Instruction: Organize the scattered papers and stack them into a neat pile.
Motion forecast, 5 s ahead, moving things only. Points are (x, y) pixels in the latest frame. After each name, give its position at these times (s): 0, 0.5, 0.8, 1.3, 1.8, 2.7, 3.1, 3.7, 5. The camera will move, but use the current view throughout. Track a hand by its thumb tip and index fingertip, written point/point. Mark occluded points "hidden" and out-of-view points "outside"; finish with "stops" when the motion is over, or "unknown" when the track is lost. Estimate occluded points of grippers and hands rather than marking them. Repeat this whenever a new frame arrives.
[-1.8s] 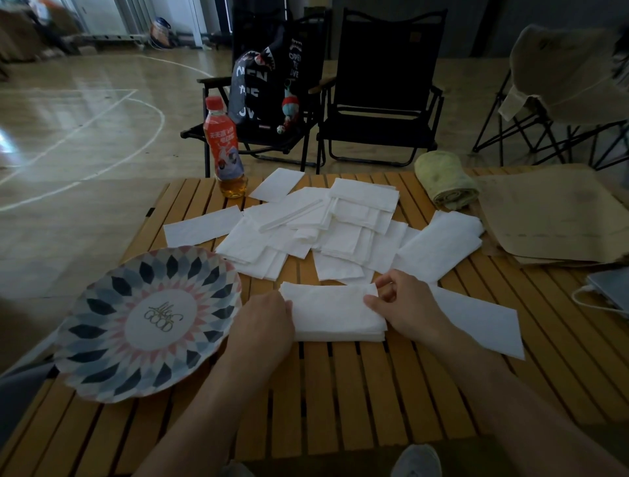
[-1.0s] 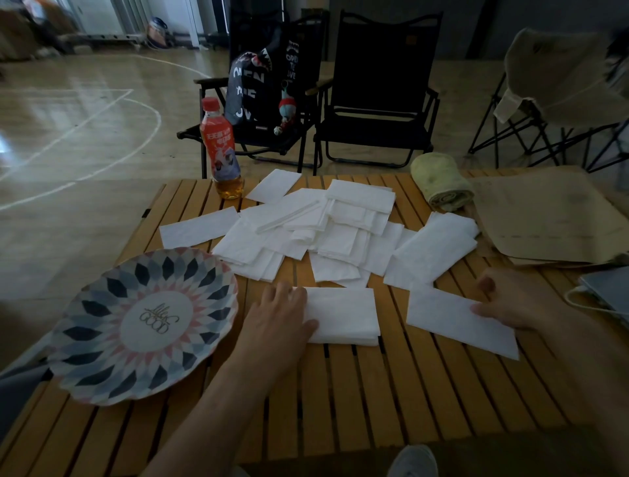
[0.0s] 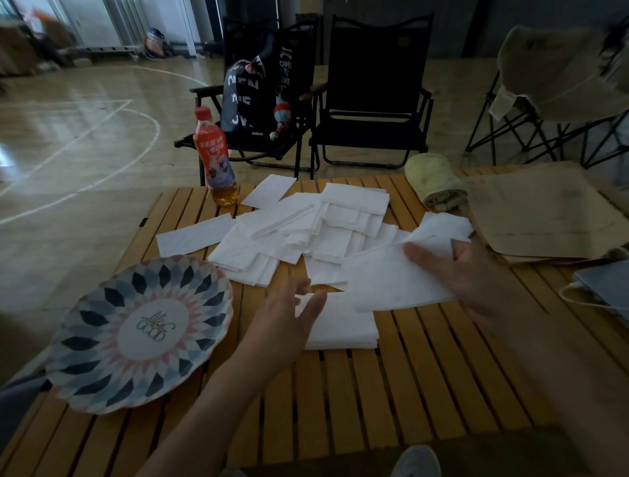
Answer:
white paper napkin: (401, 276) (346, 286) (327, 312) (323, 316) (329, 318) (329, 318) (329, 318) (329, 318) hidden
white paper napkin: (438, 231) (438, 231) (438, 231) (438, 231) (438, 231) (425, 245) (432, 250) (406, 270) (325, 319)
left hand: (325, 292)/(312, 277) (293, 282)/(294, 288) (276, 308)/(269, 299) (281, 319)/(274, 302) (296, 310)/(282, 305) (302, 312)/(286, 299) (300, 312)/(285, 301) (306, 304)/(295, 302) (288, 319)/(280, 312)
right hand: (408, 247)/(406, 248) (374, 269)/(372, 271) (354, 299)/(367, 316) (354, 306)/(374, 318) (374, 286)/(391, 296) (422, 268)/(437, 265) (449, 246)/(452, 245) (414, 245)/(420, 245) (353, 298)/(371, 308)

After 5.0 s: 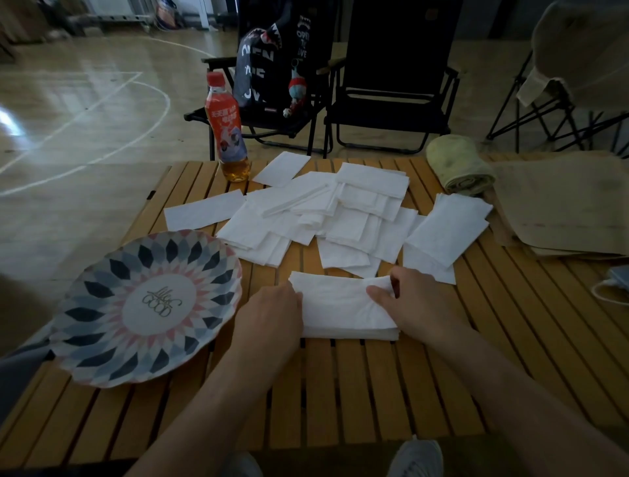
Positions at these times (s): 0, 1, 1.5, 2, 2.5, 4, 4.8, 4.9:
white paper napkin: (447, 231) (448, 233) (448, 242) (396, 261) (347, 293) (357, 306) stops
white paper napkin: hidden hidden hidden hidden (449, 248) (451, 243) (457, 281) (463, 282)
left hand: (299, 301)/(290, 294) (323, 306)/(325, 278) (325, 302)/(324, 278) (339, 251)/(334, 256) (302, 267)/(297, 286) (330, 296)/(317, 270) stops
right hand: (368, 284)/(387, 295) (415, 262)/(417, 258) (456, 230)/(462, 230) (426, 231)/(411, 235) (379, 276)/(383, 274) (421, 262)/(422, 255) (447, 313)/(456, 310) (444, 286)/(463, 288)

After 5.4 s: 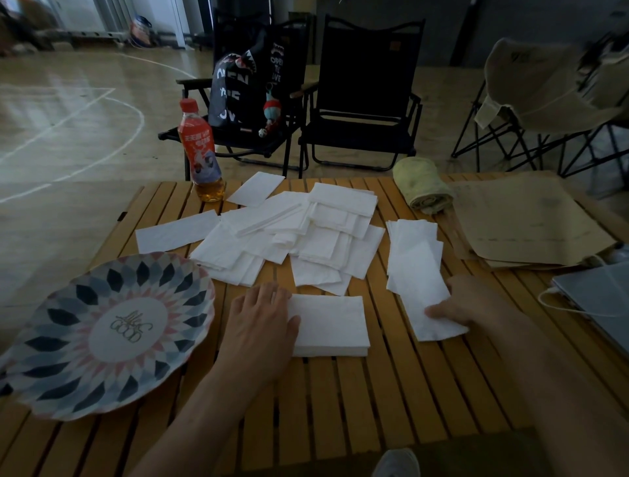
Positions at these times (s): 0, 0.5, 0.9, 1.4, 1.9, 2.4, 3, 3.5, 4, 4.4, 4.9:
white paper napkin: (427, 295) (349, 292) (322, 314) (318, 320) (320, 322) (320, 322) (320, 322) (320, 322) (320, 322) hidden hidden
white paper napkin: (432, 250) (432, 250) (432, 250) (432, 250) (432, 250) (411, 264) (411, 254) (427, 255) (332, 287) (317, 316) (316, 318)
left hand: (300, 312)/(289, 289) (304, 278)/(301, 278) (280, 297)/(269, 277) (278, 308)/(269, 299) (310, 326)/(305, 303) (309, 338)/(307, 306) (311, 335)/(307, 304) (313, 323)/(306, 297) (295, 277)/(278, 261) (276, 298)/(270, 276) (276, 309)/(271, 287)
right hand: (425, 312)/(441, 301) (364, 280)/(353, 275) (347, 304)/(353, 295) (338, 307)/(354, 296) (399, 278)/(423, 268) (417, 288)/(437, 280) (431, 269)/(440, 267) (432, 236)/(435, 235) (357, 261)/(352, 254) (345, 301)/(349, 297) (340, 301)/(356, 304)

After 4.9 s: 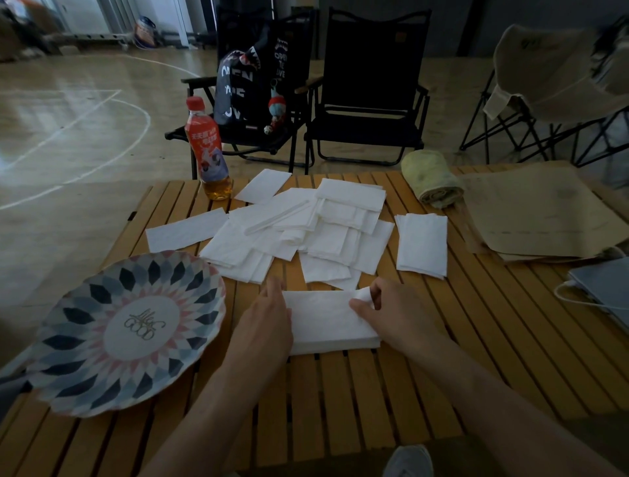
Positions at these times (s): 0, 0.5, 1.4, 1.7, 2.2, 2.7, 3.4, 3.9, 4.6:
white paper napkin: (423, 244) (422, 243) (399, 256) (374, 280) (375, 249) (331, 277) (326, 314) (324, 319) (324, 319)
white paper napkin: hidden hidden (431, 233) (431, 233) (431, 233) (431, 233) (431, 233) (426, 246) (412, 251)
left hand: (287, 306)/(281, 284) (306, 319)/(310, 293) (316, 317)/(313, 290) (322, 300)/(317, 288) (305, 265)/(326, 289) (267, 247)/(285, 267) (292, 302)/(272, 287) (298, 304)/(288, 283) (300, 303)/(290, 288)
right hand: (351, 297)/(367, 300) (423, 267)/(425, 257) (398, 256)/(405, 261) (378, 252)/(382, 264) (403, 227)/(388, 224) (377, 265)/(369, 268) (379, 292)/(383, 291) (424, 268)/(424, 261) (457, 256)/(448, 253)

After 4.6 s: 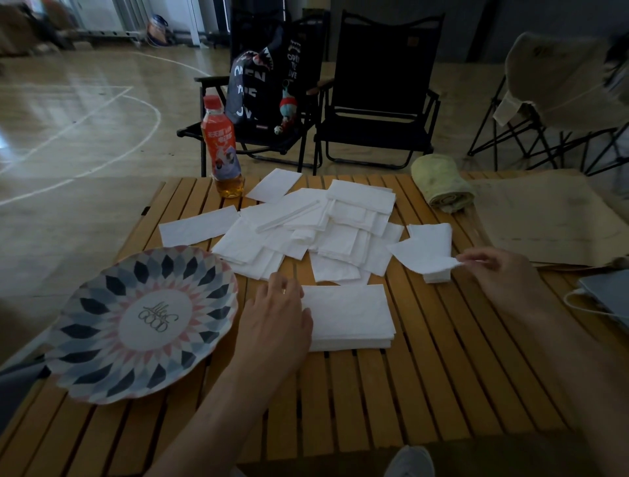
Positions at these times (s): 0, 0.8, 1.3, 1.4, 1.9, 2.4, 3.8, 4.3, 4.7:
white paper napkin: (425, 254) (412, 238) (353, 279) (350, 280) (339, 310) (337, 313) (343, 312) stops
white paper napkin: (432, 233) (432, 233) (432, 233) (432, 233) (432, 233) (432, 233) (433, 253) (432, 248) (399, 259)
left hand: (311, 301)/(302, 286) (300, 292)/(296, 285) (298, 264)/(293, 312) (299, 265)/(295, 310) (294, 296)/(281, 304) (300, 300)/(282, 298) (299, 299)/(297, 289) stops
right hand: (467, 260)/(459, 257) (427, 237)/(426, 223) (380, 272)/(365, 260) (375, 275)/(362, 265) (368, 298)/(373, 309) (370, 306)/(381, 306) (417, 278)/(423, 269) (429, 263)/(434, 263) (408, 294)/(410, 291)

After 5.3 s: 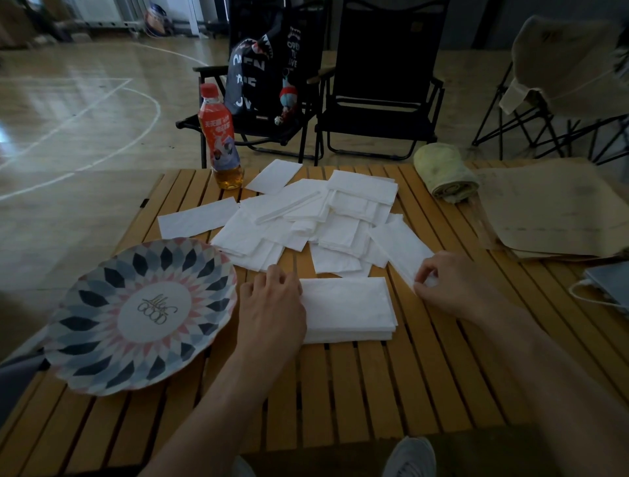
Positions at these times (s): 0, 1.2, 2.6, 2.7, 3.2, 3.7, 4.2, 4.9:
white paper napkin: (403, 251) (340, 292) (340, 310) (340, 310) (340, 310) hidden hidden hidden
white paper napkin: hidden (407, 249) (402, 252) (398, 253) (373, 278) (345, 300) (337, 305) (332, 308)
left hand: (299, 293)/(295, 279) (297, 260)/(300, 273) (322, 319)/(314, 289) (321, 318)/(315, 288) (323, 253)/(326, 260) (304, 278)/(295, 298) (302, 288)/(290, 296) (321, 313)/(319, 288)
right hand: (411, 285)/(416, 282) (374, 276)/(372, 275) (411, 275)/(415, 273) (412, 264)/(417, 267) (412, 253)/(405, 259) (370, 284)/(379, 274) (362, 283)/(374, 271) (350, 279)/(352, 279)

